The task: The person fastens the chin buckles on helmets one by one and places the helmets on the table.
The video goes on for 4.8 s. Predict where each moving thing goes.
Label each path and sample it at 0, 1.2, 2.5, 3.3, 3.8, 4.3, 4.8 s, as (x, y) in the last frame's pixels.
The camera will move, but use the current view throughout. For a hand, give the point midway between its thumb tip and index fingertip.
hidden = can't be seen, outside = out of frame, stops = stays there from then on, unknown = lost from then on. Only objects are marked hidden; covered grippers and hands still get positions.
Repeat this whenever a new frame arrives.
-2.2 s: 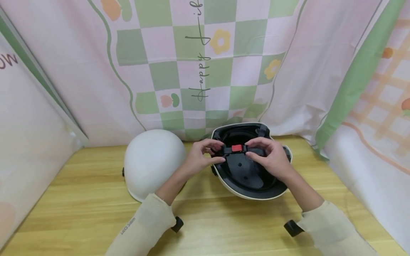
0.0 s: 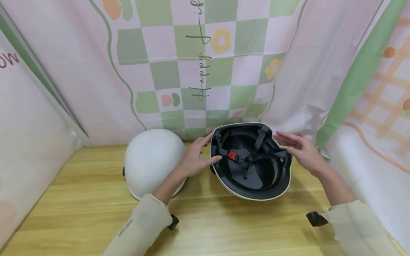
left hand: (225, 144) (223, 147) (222, 150) (222, 150) (224, 152) (224, 156) (223, 158)

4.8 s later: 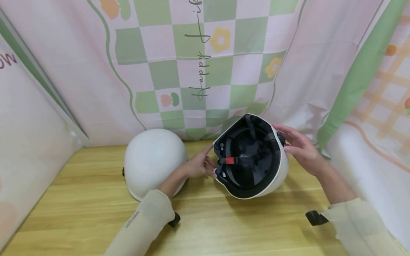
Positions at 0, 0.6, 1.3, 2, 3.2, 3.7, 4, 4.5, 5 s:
left hand: (223, 158) (227, 159) (228, 159) (256, 130) (274, 130) (267, 126) (261, 125) (251, 123) (243, 124)
right hand: (286, 137) (287, 135) (281, 134) (281, 134) (285, 135) (283, 133) (286, 134) (291, 136) (294, 141)

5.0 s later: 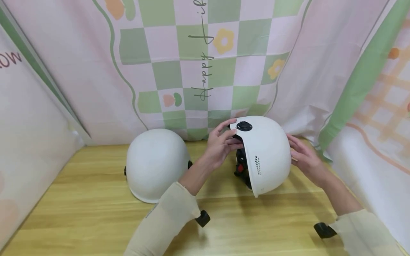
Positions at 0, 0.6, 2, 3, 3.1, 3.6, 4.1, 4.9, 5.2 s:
white helmet with black lining and red buckle: (261, 155) (256, 155) (249, 155) (244, 161) (244, 162) (243, 163) stops
left hand: (245, 125) (236, 128) (226, 131) (237, 148) (236, 149) (232, 150) (228, 153) (230, 156) (230, 156)
right hand: (296, 143) (291, 152) (282, 161) (281, 160) (282, 160) (281, 158) (278, 158) stops

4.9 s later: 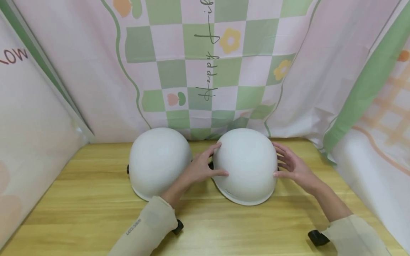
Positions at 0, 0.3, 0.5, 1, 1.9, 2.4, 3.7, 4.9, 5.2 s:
left hand: (233, 157) (233, 157) (233, 157) (228, 153) (204, 143) (195, 141) (152, 141) (145, 146) (143, 149)
right hand: (280, 157) (280, 158) (280, 156) (280, 144) (240, 142) (222, 146) (201, 154) (193, 157) (193, 157)

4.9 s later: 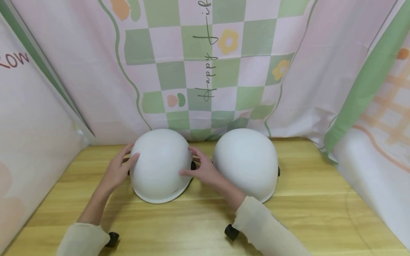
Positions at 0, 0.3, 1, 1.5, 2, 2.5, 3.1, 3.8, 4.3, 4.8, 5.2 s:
left hand: (145, 147) (143, 150) (144, 152) (143, 153) (141, 154) (140, 154) (143, 152) (144, 150) (138, 151) (138, 152) (145, 150)
right hand: (193, 158) (193, 158) (193, 157) (192, 157) (194, 155) (194, 152) (196, 150) (196, 143) stops

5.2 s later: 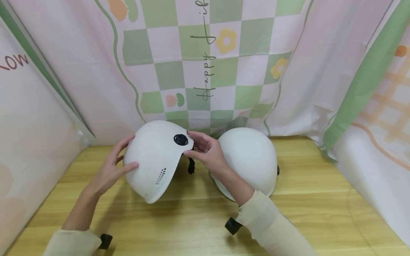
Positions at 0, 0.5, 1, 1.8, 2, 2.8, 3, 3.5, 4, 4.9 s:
white helmet with black lining and red buckle: (156, 160) (152, 159) (147, 160) (147, 160) (147, 159) (145, 161) (145, 160) (145, 163) (147, 167) (157, 171)
left hand: (145, 150) (142, 148) (138, 143) (135, 138) (133, 138) (126, 144) (125, 145) (126, 147) (128, 151) (134, 161)
right hand: (196, 143) (194, 137) (190, 139) (197, 151) (196, 155) (194, 159) (193, 159) (194, 156) (196, 154) (202, 150)

